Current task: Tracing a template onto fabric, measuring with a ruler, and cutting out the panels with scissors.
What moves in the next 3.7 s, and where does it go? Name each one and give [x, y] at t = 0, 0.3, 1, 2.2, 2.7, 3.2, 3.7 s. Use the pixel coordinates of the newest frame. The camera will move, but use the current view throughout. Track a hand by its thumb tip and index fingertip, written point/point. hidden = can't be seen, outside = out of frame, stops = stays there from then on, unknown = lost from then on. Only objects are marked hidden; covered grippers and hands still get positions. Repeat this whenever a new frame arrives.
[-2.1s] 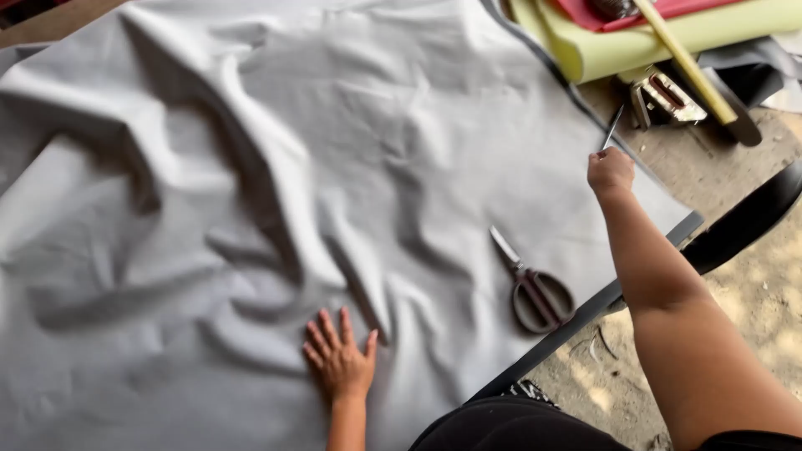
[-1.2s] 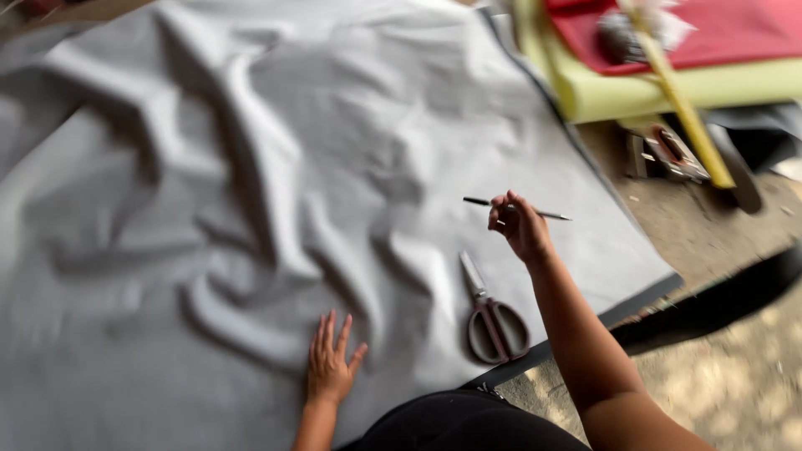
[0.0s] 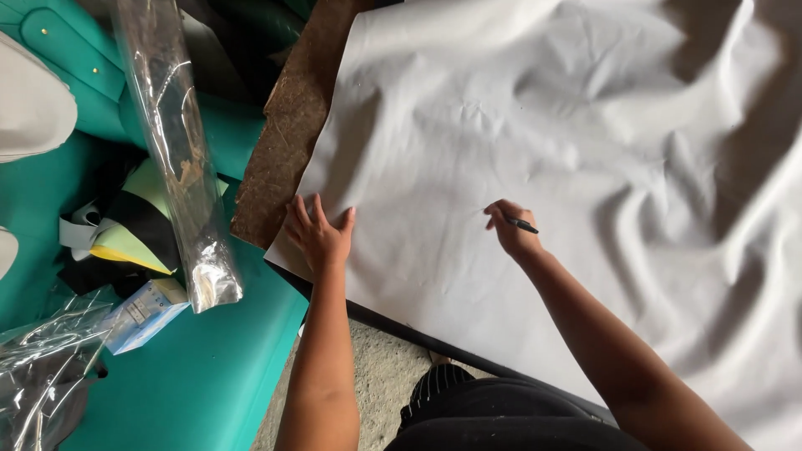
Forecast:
black pen: [516, 222] [527, 213] [722, 379] outside outside outside outside
left hand: [353, 211]/[316, 197] [354, 210]/[316, 195] [382, 213]/[350, 194] outside outside outside outside
right hand: [491, 210]/[483, 214] [503, 209]/[496, 218] [721, 348]/[706, 346] outside outside outside outside

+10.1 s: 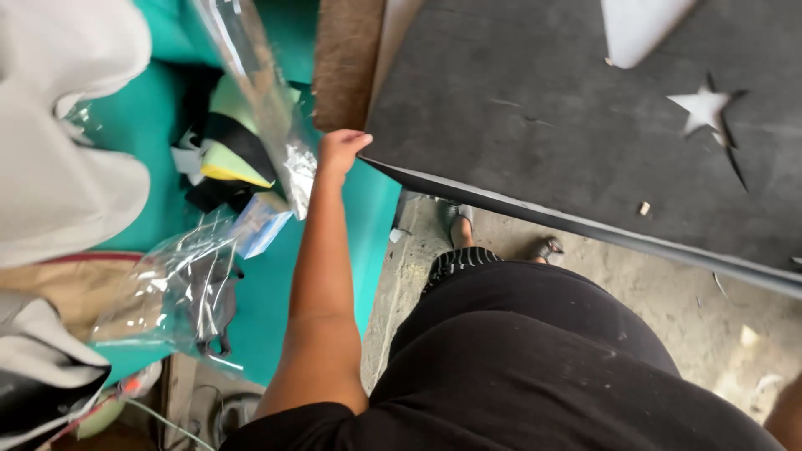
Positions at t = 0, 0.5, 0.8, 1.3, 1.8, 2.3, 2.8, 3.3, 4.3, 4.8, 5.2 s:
black pen: outside outside outside outside outside [586, 44] [409, 18] outside outside outside outside
black two-lobed template with star cutout: [589, 119] [609, 116] [597, 116] [598, 112] [613, 100] stops
left hand: [374, 135]/[364, 132] [372, 133]/[369, 131] [369, 134]/[360, 129] [372, 133]/[366, 130] [488, 68]/[467, 24] [500, 75]/[476, 32] [492, 77]/[470, 44] [532, 20]/outside [561, 28]/outside [596, 7]/outside [589, 3]/outside
right hand: [782, 220]/[781, 203] outside outside outside outside [437, 77]/[444, 25] [403, 43]/[403, 40] outside outside outside outside

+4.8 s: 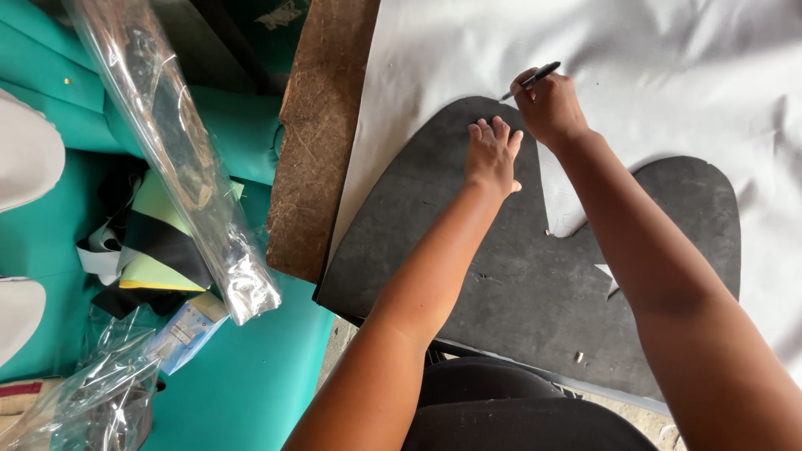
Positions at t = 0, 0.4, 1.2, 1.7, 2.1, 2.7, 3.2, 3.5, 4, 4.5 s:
black pen: [530, 80] [586, 123] [670, 145] [745, 141] [753, 145] [783, 142] [751, 139] [743, 140] [742, 144] [775, 368]
left hand: [521, 186]/[521, 131] [516, 185]/[516, 135] [519, 202]/[509, 129] [517, 202]/[504, 132] [516, 201]/[502, 134] [538, 156]/[538, 136] [685, 258]/[701, 203] [681, 257]/[694, 207] stops
right hand: [516, 83]/[518, 92] [556, 128]/[557, 128] [651, 154]/[649, 160] [729, 145]/[721, 154] [732, 149]/[726, 160] [758, 143]/[745, 156] [731, 144]/[728, 159] [728, 141]/[723, 153] [727, 152]/[723, 152] [747, 346]/[748, 349]

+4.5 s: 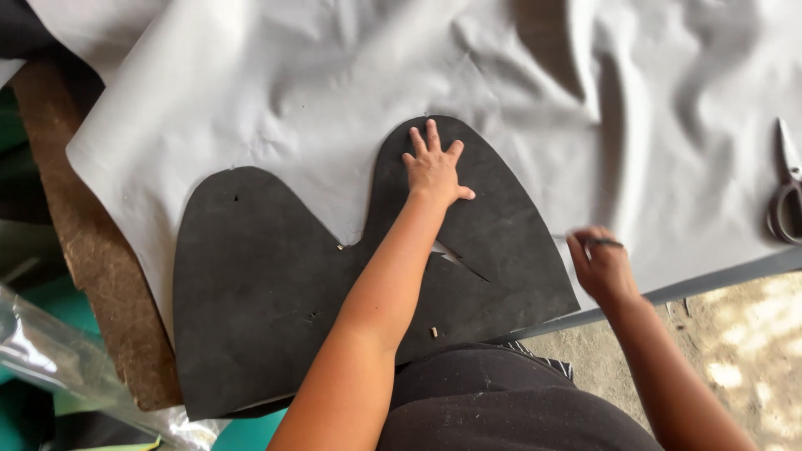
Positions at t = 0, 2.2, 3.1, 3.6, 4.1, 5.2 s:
black pen: [597, 242] hidden hidden hidden hidden [608, 266]
black two-lobed template with star cutout: [357, 282] [675, 33] hidden hidden [414, 243] [384, 272]
left hand: [471, 197]/[457, 147] [273, 299]/[235, 307] [275, 308]/[242, 311] [272, 302]/[238, 305] [140, 329]/[166, 316] [214, 399]/[211, 416]
right hand: [566, 236]/[572, 236] [729, 138]/[714, 135] unknown

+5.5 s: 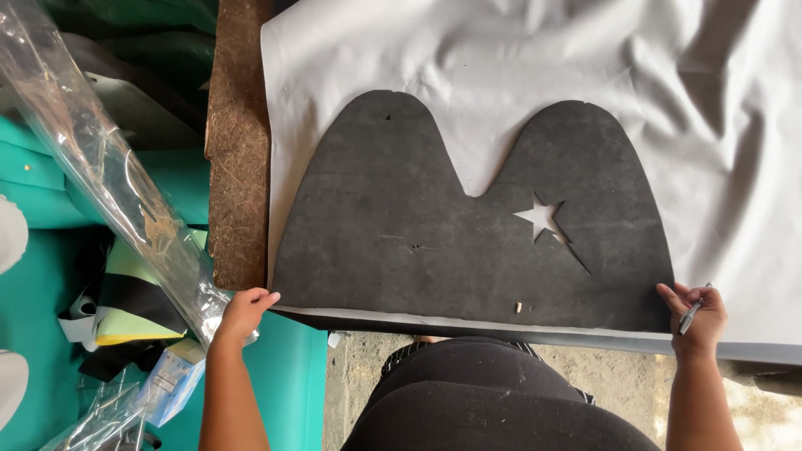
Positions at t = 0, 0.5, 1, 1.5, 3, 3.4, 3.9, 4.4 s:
black pen: [694, 308] [688, 315] [681, 320] [680, 320] [719, 261] [508, 153] [530, 107] [505, 142]
black two-lobed template with star cutout: [471, 238] [468, 243] [459, 250] [458, 249] [462, 242] stops
left hand: [276, 294]/[272, 298] [274, 300]/[269, 312] [270, 300]/[265, 313] [269, 302]/[266, 311] [451, 238]/[448, 215] [508, 250]/[505, 211] stops
right hand: [662, 288]/[690, 297] [656, 296]/[683, 302] [649, 297]/[677, 307] [648, 298]/[676, 307] [704, 231]/[698, 227] [489, 170]/[490, 178] [522, 123]/[522, 132] [508, 160]/[513, 163]

